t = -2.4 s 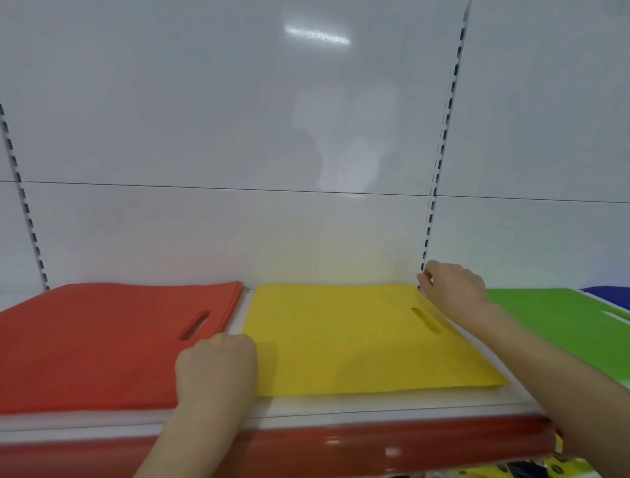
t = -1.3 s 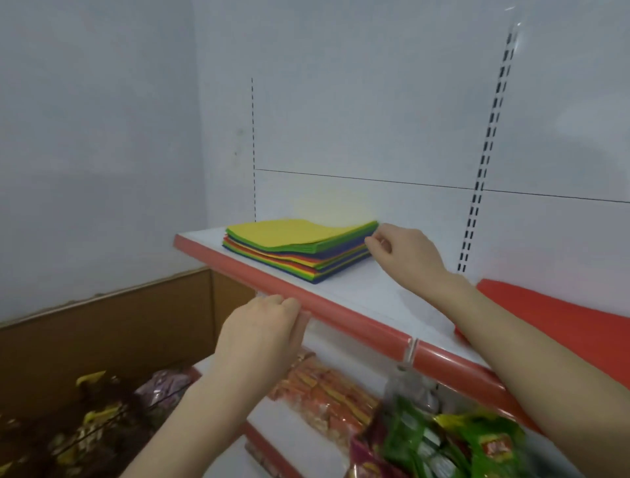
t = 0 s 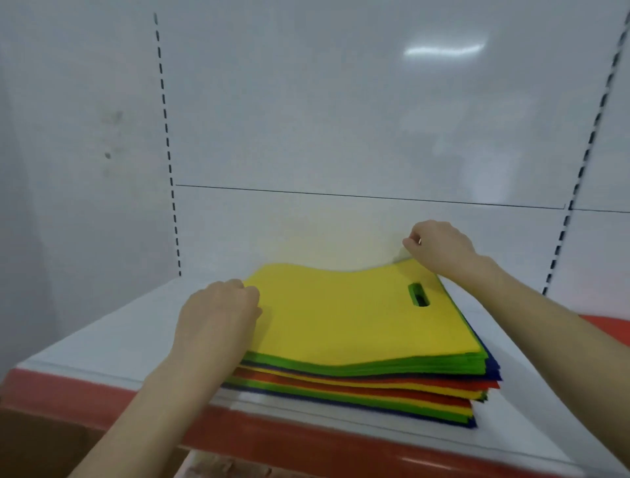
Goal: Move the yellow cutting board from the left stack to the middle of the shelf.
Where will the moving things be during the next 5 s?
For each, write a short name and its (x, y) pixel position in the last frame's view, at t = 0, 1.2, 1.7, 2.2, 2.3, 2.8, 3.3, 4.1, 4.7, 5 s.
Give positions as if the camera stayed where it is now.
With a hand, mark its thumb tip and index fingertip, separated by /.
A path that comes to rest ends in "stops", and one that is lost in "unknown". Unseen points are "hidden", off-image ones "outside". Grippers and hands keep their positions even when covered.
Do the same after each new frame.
yellow cutting board sheet: (346, 309) (315, 297) (434, 317) outside outside hidden outside outside outside outside
left hand: (263, 293)/(251, 292) (205, 293)/(190, 303) (297, 289)/(274, 316) outside outside outside outside outside outside outside
right hand: (410, 234)/(415, 243) (407, 220)/(417, 230) (598, 231)/(594, 247) unknown

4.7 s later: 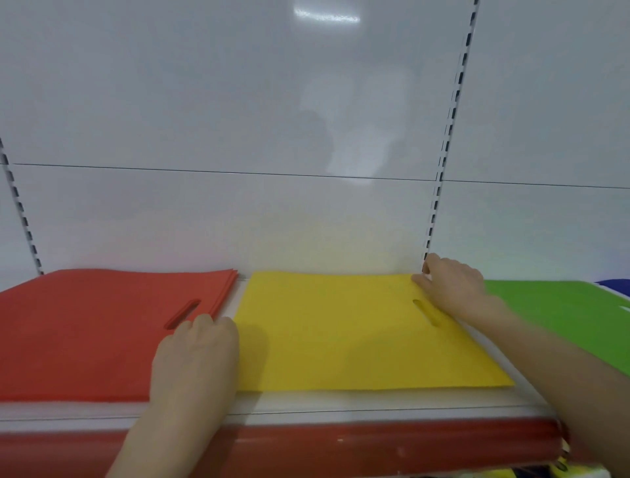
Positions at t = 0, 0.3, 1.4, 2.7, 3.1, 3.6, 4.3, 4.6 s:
left hand: (210, 414)/(216, 373) (224, 331)/(210, 348) unknown
right hand: (415, 267)/(429, 265) (363, 237)/(372, 252) outside outside outside outside outside outside

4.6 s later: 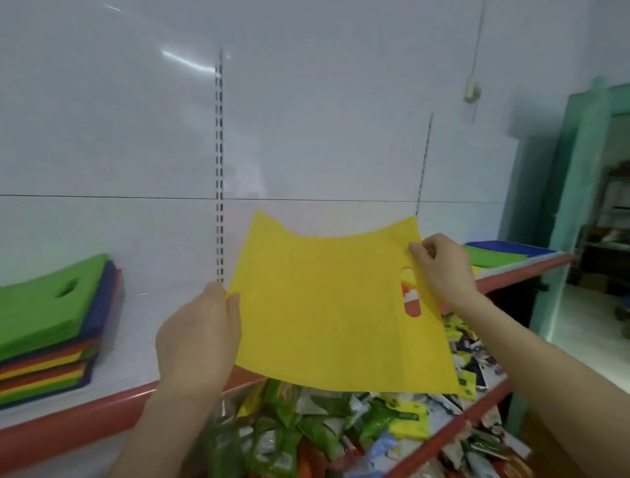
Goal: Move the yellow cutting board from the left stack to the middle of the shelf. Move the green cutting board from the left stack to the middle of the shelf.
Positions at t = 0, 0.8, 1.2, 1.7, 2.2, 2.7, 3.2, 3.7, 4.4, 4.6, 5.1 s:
yellow cutting board sheet: (337, 310) (479, 281) (451, 252) (436, 256) (429, 263) stops
left hand: (234, 284)/(222, 304) (419, 258)/(410, 269) (409, 256)/(402, 266) (394, 262)/(383, 269) (389, 270)/(379, 274) (388, 270)/(378, 274) (399, 278)/(403, 284) (317, 325)/(309, 350) outside outside outside
right hand: (412, 239)/(417, 248) (528, 246)/(528, 252) (476, 222)/(476, 226) (427, 228)/(427, 235) (418, 247)/(421, 251) (419, 238)/(422, 241) (402, 234)/(405, 241) (297, 263)/(307, 272) outside outside (9, 238)/(27, 246)

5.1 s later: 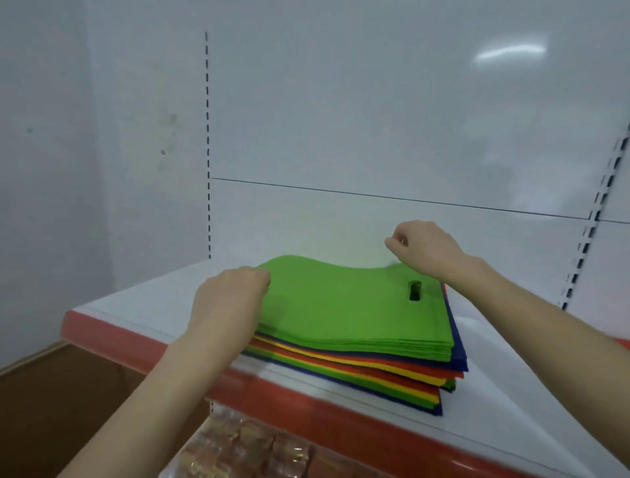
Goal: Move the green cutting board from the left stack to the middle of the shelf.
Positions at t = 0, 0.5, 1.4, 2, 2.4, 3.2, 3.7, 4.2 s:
green cutting board sheet: (346, 301) (346, 301) (311, 285) (529, 367) hidden hidden hidden hidden
left hand: (258, 277)/(263, 276) (258, 277)/(246, 270) (213, 264)/(201, 274) (379, 294)/(359, 310) outside unknown
right hand: (390, 234)/(395, 243) (420, 258)/(446, 273) (412, 224)/(425, 232) outside unknown

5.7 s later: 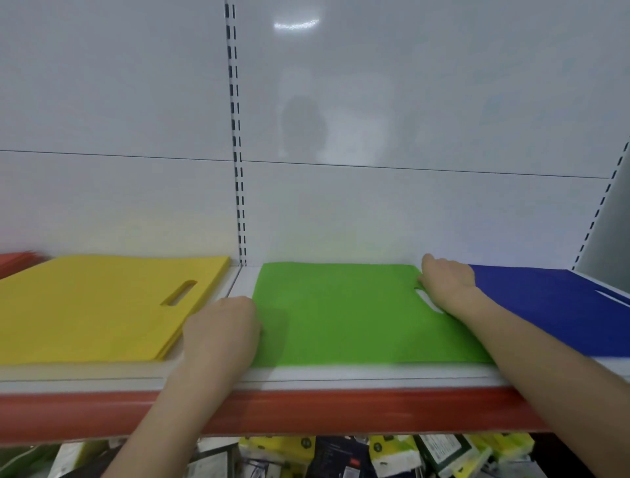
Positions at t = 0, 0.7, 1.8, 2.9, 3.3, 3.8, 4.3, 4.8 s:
green cutting board sheet: (359, 311) (344, 302) stops
left hand: (248, 309)/(242, 306) (111, 322)/(89, 328) unknown
right hand: (426, 274)/(431, 266) (226, 232)/(241, 252) unknown

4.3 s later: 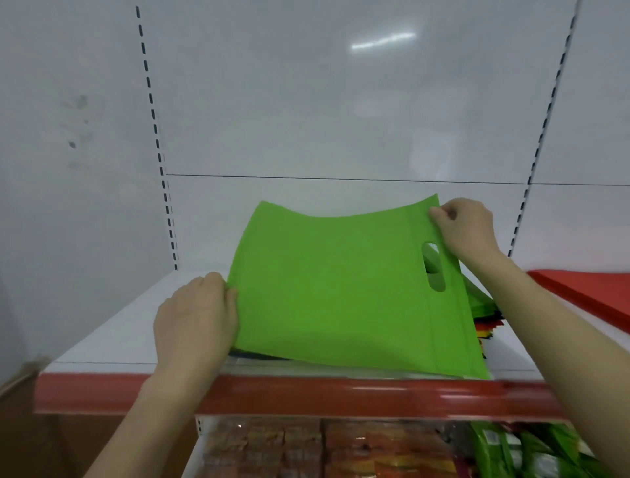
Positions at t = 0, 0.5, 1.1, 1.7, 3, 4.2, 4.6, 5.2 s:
green cutting board sheet: (345, 290) (528, 334) outside outside outside outside outside hidden
left hand: (229, 287)/(217, 302) (383, 312)/(375, 324) outside outside outside outside outside unknown
right hand: (433, 204)/(435, 213) outside outside unknown

